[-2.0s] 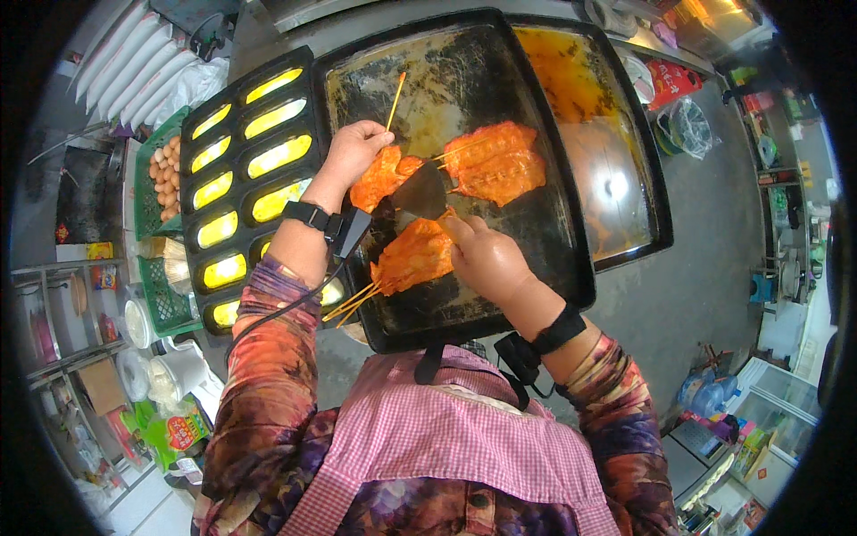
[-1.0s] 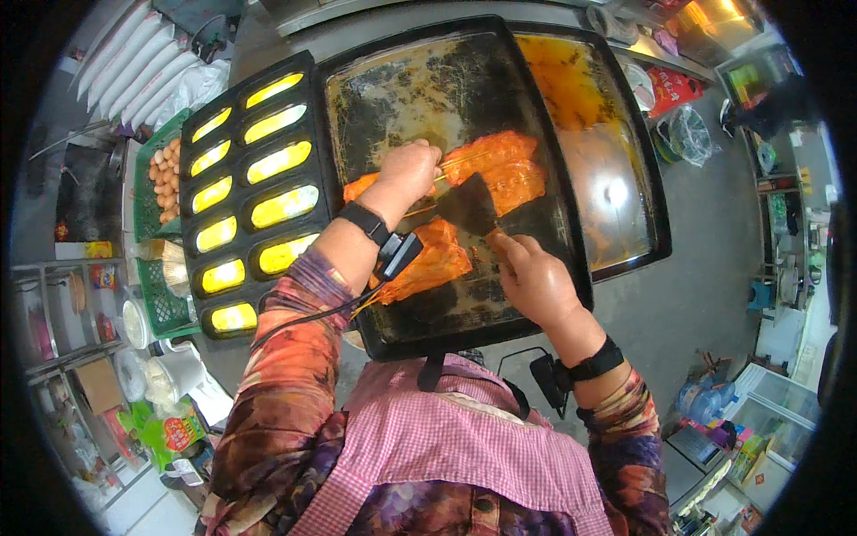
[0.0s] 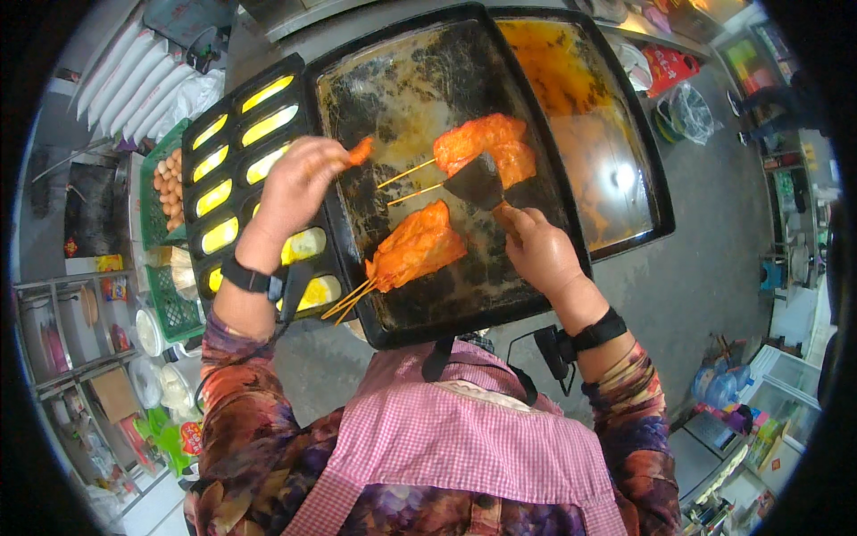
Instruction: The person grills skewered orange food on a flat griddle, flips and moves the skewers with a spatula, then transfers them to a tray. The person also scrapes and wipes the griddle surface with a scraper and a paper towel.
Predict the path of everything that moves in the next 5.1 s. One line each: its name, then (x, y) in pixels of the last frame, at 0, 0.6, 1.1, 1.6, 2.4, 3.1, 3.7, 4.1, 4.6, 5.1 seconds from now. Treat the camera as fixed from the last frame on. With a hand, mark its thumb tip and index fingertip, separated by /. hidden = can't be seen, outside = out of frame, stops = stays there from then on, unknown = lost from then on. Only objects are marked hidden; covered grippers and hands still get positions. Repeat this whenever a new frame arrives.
metal spatula with wooden handle: (486, 194) (534, 201) (521, 207) (526, 189) (516, 197) (571, 239) (554, 278) (531, 270) (577, 298) (676, 454)
bunch of orange meat skewers: (415, 248) (415, 248) (415, 248) (415, 248) (415, 248) (415, 248) (422, 264) (423, 257) (415, 257) (626, 358)
pair of orange meat skewers: (483, 149) (483, 149) (483, 153) (478, 140) (476, 137) (457, 166) hidden hidden hidden hidden
left hand: (334, 165)/(340, 157) (380, 316)/(381, 312) (426, 199)/(424, 194) (421, 170)/(422, 173) (413, 161)/(414, 158) (391, 204)/(386, 200) (385, 314)/(359, 271) (360, 286)/(362, 280) (339, 282)/(343, 276) (510, 331)/(532, 322)
right hand: (513, 237)/(511, 212) (557, 247)/(559, 221) (542, 244)/(540, 219) (546, 231)/(548, 203) (529, 228)/(531, 205) (591, 286)/(594, 257) (574, 310)/(573, 286) (550, 305)/(551, 281) (586, 356)/(599, 332) (643, 484)/(662, 477)

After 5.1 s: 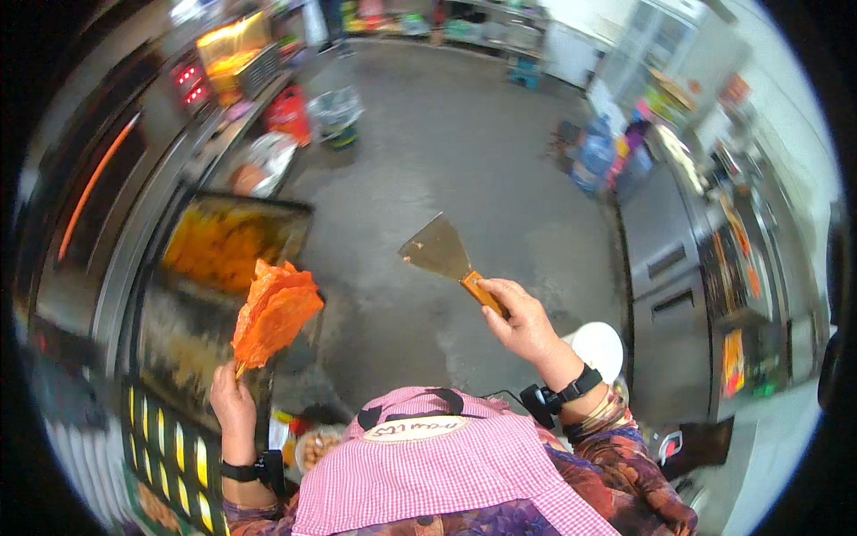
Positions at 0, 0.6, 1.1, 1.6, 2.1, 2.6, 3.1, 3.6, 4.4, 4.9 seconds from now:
metal spatula with wooden handle: (451, 263) (673, 285) (722, 346) (711, 416) (696, 409) (698, 408) (641, 480) (398, 471) (233, 348) (217, 337)
bunch of orange meat skewers: (274, 312) (582, 199) (728, 228) (761, 255) (749, 268) (751, 269) hidden hidden hidden hidden
left hand: (236, 379)/(233, 364) (539, 194)/(543, 189) (706, 211)/(702, 209) (745, 251)/(742, 249) (739, 274)/(736, 279) (746, 273)/(742, 271) (738, 384)/(735, 385) (607, 524)/(604, 523) outside (292, 526)/(293, 524)
right hand: (486, 310)/(483, 283) (668, 326)/(677, 312) (709, 369)/(721, 363) (695, 422)/(705, 424) (683, 404)/(690, 411) (682, 399)/(691, 407) (628, 444)/(628, 467) (422, 428)/(395, 437) (246, 342)/(245, 336) (225, 330)/(225, 326)

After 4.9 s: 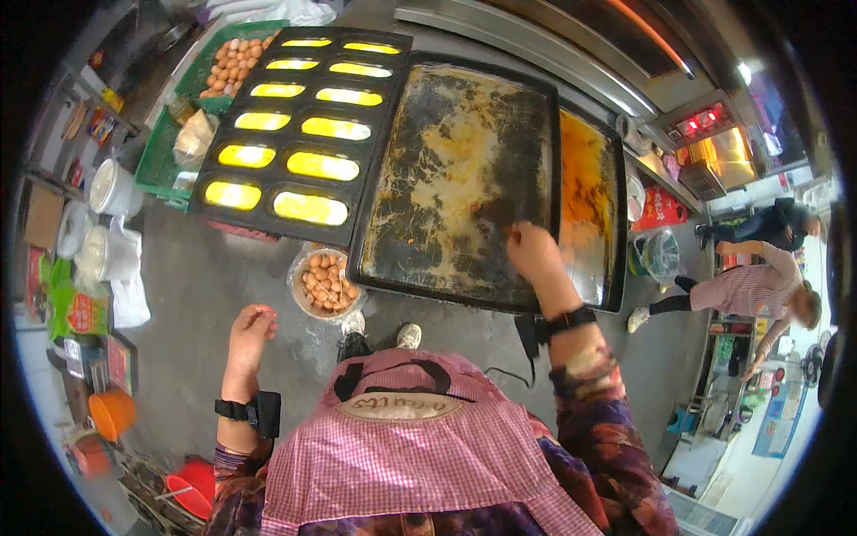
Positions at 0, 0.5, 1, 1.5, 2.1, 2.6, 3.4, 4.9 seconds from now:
metal spatula with wooden handle: (503, 218) (480, 167) (450, 129) (486, 99) (486, 159) (462, 226) (420, 191) (534, 188)
left hand: (267, 312)/(270, 312) (237, 283)/(240, 281) (231, 285)/(234, 284) (237, 318)/(241, 319) (248, 296)/(251, 297) (247, 286)/(251, 288) (251, 289)/(253, 288) (269, 297)/(270, 297)
right hand: (515, 236)/(515, 229) (490, 184)/(494, 179) (459, 144)/(465, 142) (488, 107)/(496, 111) (496, 177)/(499, 175) (475, 255)/(475, 247) (428, 216)/(434, 211) (549, 204)/(548, 202)

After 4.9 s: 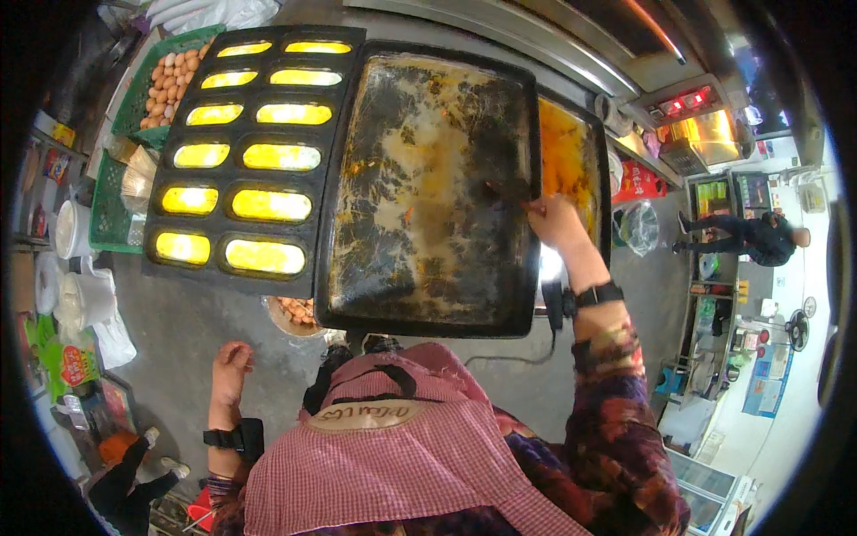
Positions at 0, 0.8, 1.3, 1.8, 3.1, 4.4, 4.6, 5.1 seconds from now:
metal spatula with wooden handle: (513, 200) (509, 132) (481, 300) (464, 222) (454, 94) (384, 146) (382, 227) (470, 181)
left hand: (245, 349)/(246, 348) (235, 372)/(237, 370) (226, 337)/(230, 336) (214, 347)/(216, 346) (219, 402)/(222, 403) (200, 390)/(203, 389) (185, 368)/(188, 367) (173, 355)/(175, 354)
right hand: (530, 218)/(529, 214) (524, 134)/(528, 134) (495, 319)/(498, 311) (483, 241)/(485, 238) (461, 87)/(472, 88) (403, 157)/(408, 154) (396, 247)/(403, 244) (475, 199)/(480, 200)

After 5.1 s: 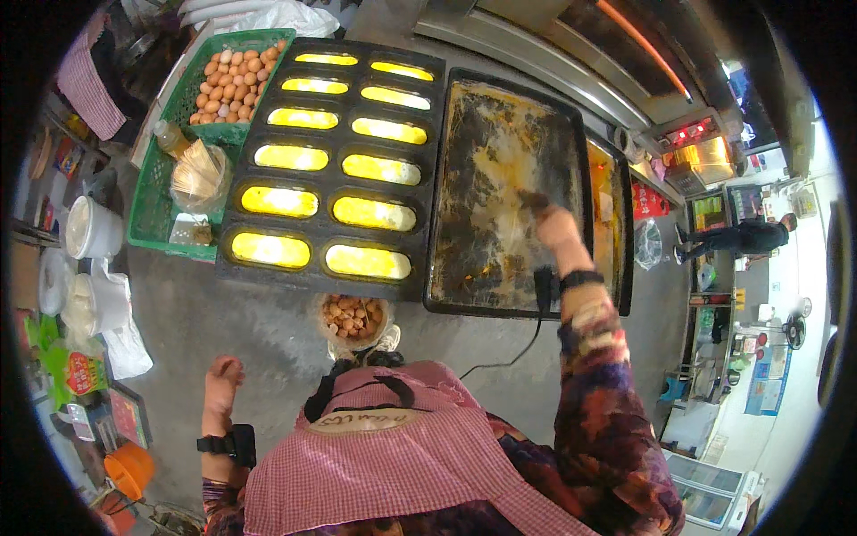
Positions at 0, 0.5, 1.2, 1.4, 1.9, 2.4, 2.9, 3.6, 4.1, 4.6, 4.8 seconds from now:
metal spatula with wooden handle: (536, 204) (551, 257) (555, 308) (565, 286) (562, 230) (543, 273) (516, 286) (524, 292) (531, 288) (533, 290) (544, 302)
white plastic scraper: (191, 230) (191, 230) (191, 230) (191, 230) (191, 230) (191, 230) (190, 232) (201, 251) (155, 214) (246, 206) (435, 268)
left hand: (236, 365)/(238, 364) (252, 358)/(254, 357) (261, 345)/(260, 341) (264, 344)/(263, 341) (256, 336)/(259, 335) (169, 258)/(172, 259) (171, 227)/(175, 228) (181, 235)/(185, 234) (141, 228)/(142, 219) (238, 231)/(241, 205) (420, 284)/(421, 263)
right hand: (541, 218)/(543, 219) (558, 273)/(558, 268) (562, 324)/(561, 320) (572, 306)/(569, 302) (566, 247)/(566, 240) (555, 294)/(559, 293) (550, 300)/(553, 302) (555, 317)/(556, 315) (552, 312)/(554, 309) (539, 329)/(550, 314) (547, 344)/(560, 332)

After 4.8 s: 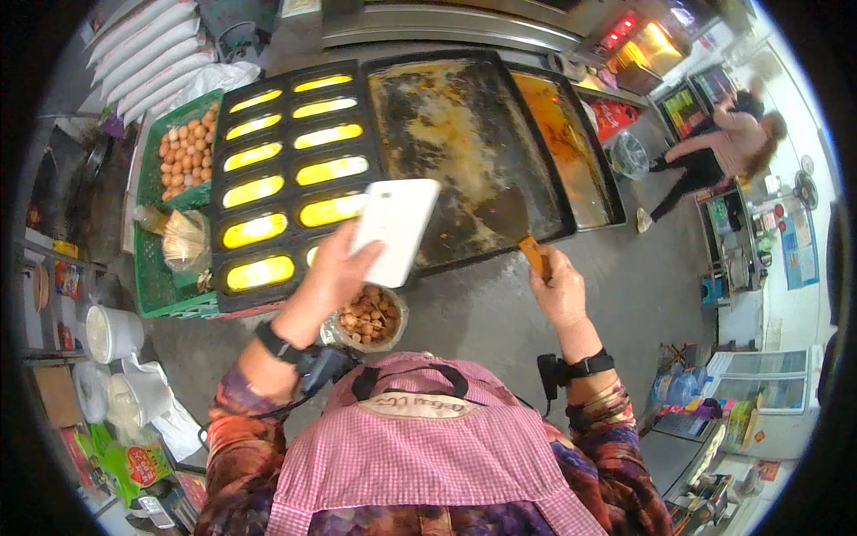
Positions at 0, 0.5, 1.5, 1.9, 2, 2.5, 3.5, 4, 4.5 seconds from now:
metal spatula with wooden handle: (516, 228) (562, 262) (550, 249) (560, 245) (565, 241) (519, 212) (192, 245) (193, 261) (193, 261)
white plastic scraper: (394, 230) (565, 239) (542, 214) (496, 194) (483, 196) (436, 217) (191, 423) (187, 382) (300, 253)
left hand: (377, 245)/(375, 229) (552, 258)/(544, 246) (529, 239)/(519, 236) (488, 216)/(480, 214) (480, 214)/(469, 214) (425, 233)/(416, 231) (192, 437)/(190, 431) (187, 400)/(185, 392) (282, 277)/(290, 259)
right hand: (535, 268)/(542, 251) (566, 287)/(576, 283) (569, 257)/(552, 252) (584, 259)/(567, 256) (589, 258)/(571, 261) (557, 241)/(539, 239) (207, 260)/(205, 250) (200, 286)/(198, 269) (419, 261)/(408, 242)

